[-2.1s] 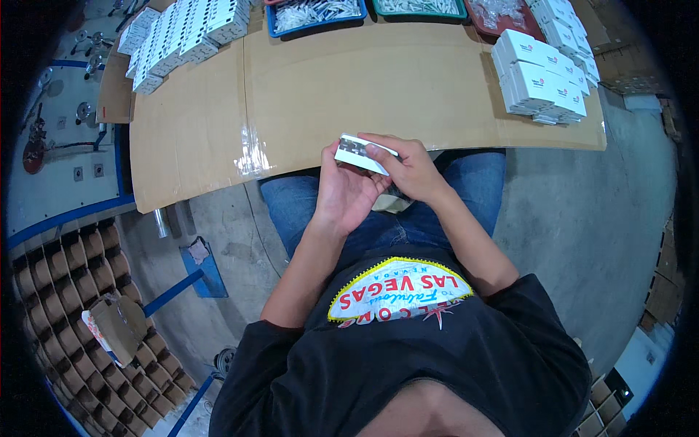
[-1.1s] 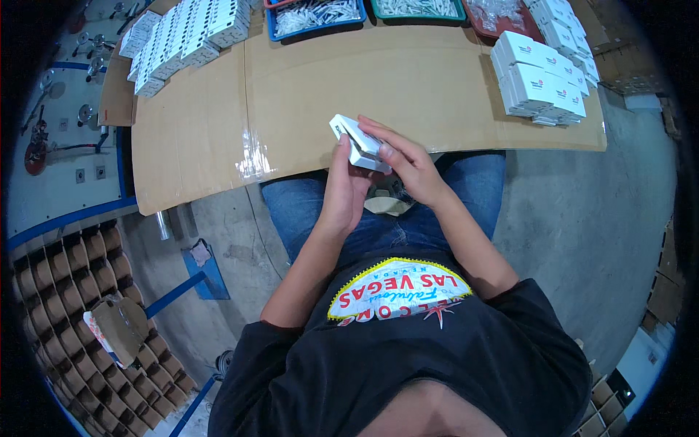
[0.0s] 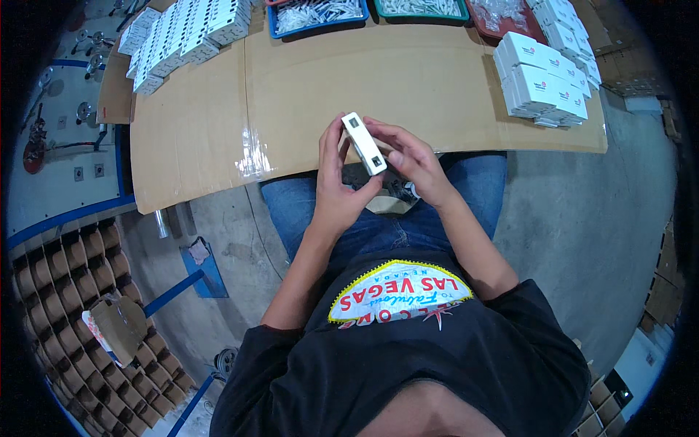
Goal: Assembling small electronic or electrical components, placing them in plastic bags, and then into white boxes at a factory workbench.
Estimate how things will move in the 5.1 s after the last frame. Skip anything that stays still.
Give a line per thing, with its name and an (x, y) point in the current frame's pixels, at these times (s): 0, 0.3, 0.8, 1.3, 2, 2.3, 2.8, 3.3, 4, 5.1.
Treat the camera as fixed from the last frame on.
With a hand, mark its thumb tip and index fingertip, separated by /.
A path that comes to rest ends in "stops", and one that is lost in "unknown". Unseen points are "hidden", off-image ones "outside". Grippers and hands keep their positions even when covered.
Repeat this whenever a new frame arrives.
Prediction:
white square electrical box base: (364, 144) (378, 156) (350, 147) (345, 149) (351, 142) (351, 146) (355, 152) (377, 158) (372, 158) (371, 161)
white square cover plate: (369, 142) (382, 143) (357, 143) (352, 147) (358, 139) (360, 141) (359, 145) (382, 154) (379, 152) (376, 154)
left hand: (377, 174)/(339, 116) (383, 182)/(371, 124) (349, 141)/(367, 139) (345, 145)/(361, 145) (353, 139)/(365, 137) (351, 143)/(365, 143) (342, 137)/(362, 140) (389, 176)/(356, 125) (379, 182)/(372, 132) (382, 181)/(339, 124)
right hand: (387, 157)/(372, 128) (386, 142)/(376, 126) (371, 169)/(364, 138) (366, 174)/(358, 142) (369, 171)/(368, 138) (371, 171)/(369, 140) (383, 148)/(366, 140) (394, 131)/(374, 126) (385, 159)/(379, 137) (388, 170)/(371, 144)

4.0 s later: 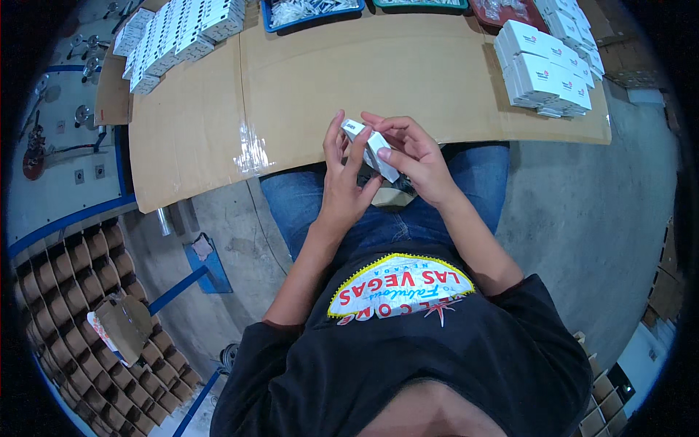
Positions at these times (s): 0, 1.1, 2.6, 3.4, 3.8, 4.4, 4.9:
white square cover plate: (377, 144) (374, 146) (363, 139) (373, 146) (378, 142) (371, 147) (385, 127)
left hand: (379, 175)/(369, 124) (381, 173)/(335, 116) (324, 136)/(372, 144) (372, 153)/(357, 129) (348, 141)/(364, 129) (348, 134)/(377, 128) (342, 139)/(373, 127)
right hand: (383, 151)/(376, 129) (386, 163)/(368, 136) (376, 157)/(368, 130) (377, 146)/(368, 125) (373, 163)/(375, 118) (362, 173)/(367, 126) (403, 137)/(379, 113)

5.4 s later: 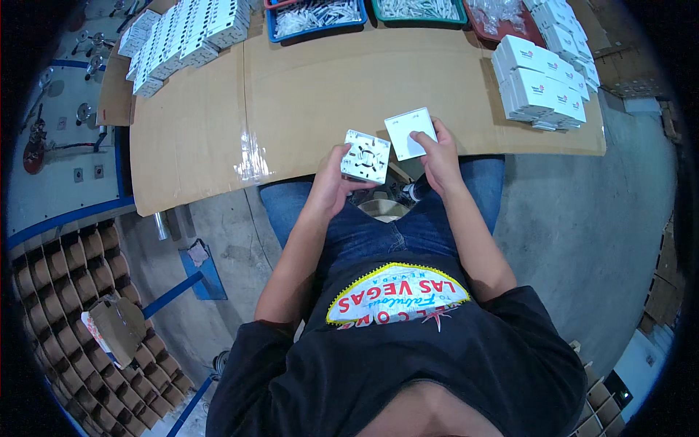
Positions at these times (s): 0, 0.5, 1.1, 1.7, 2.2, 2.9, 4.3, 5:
white square electrical box base: (366, 156) (350, 124) (352, 110) (349, 105) stops
white square cover plate: (411, 133) (405, 105) stops
small clear plastic bag: hidden hidden hidden hidden hidden hidden outside (445, 59)
left hand: (346, 144)/(361, 146) (352, 121)/(327, 94) (357, 134)/(328, 95) (361, 133)/(324, 96) (361, 136)/(324, 100) (358, 141)/(321, 105) (356, 141)/(322, 104) (435, 40)/(440, 45)
right hand: (413, 134)/(414, 119) (410, 106)/(422, 94) (400, 123)/(410, 107) (399, 123)/(411, 107) (399, 127)/(411, 110) outside outside (460, 77)/(464, 53)

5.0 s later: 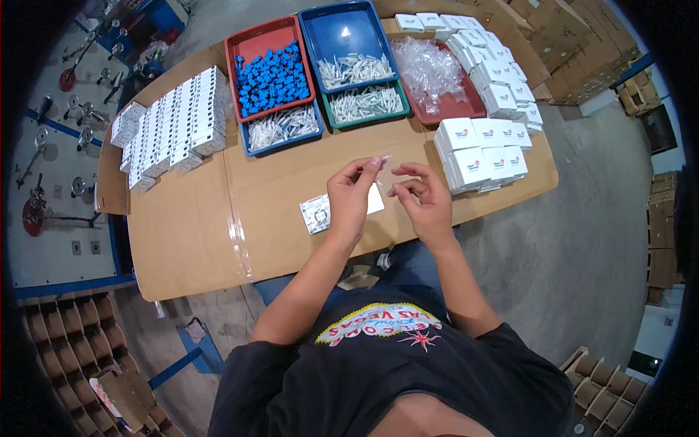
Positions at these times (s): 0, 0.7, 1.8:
small clear plastic bag: (384, 175) (348, 185) (343, 201)
left hand: (375, 161)/(381, 160) (329, 177)/(339, 173) (339, 201)/(344, 197)
right hand: (397, 189)/(399, 167) (359, 195)/(353, 196) (352, 206)/(350, 196)

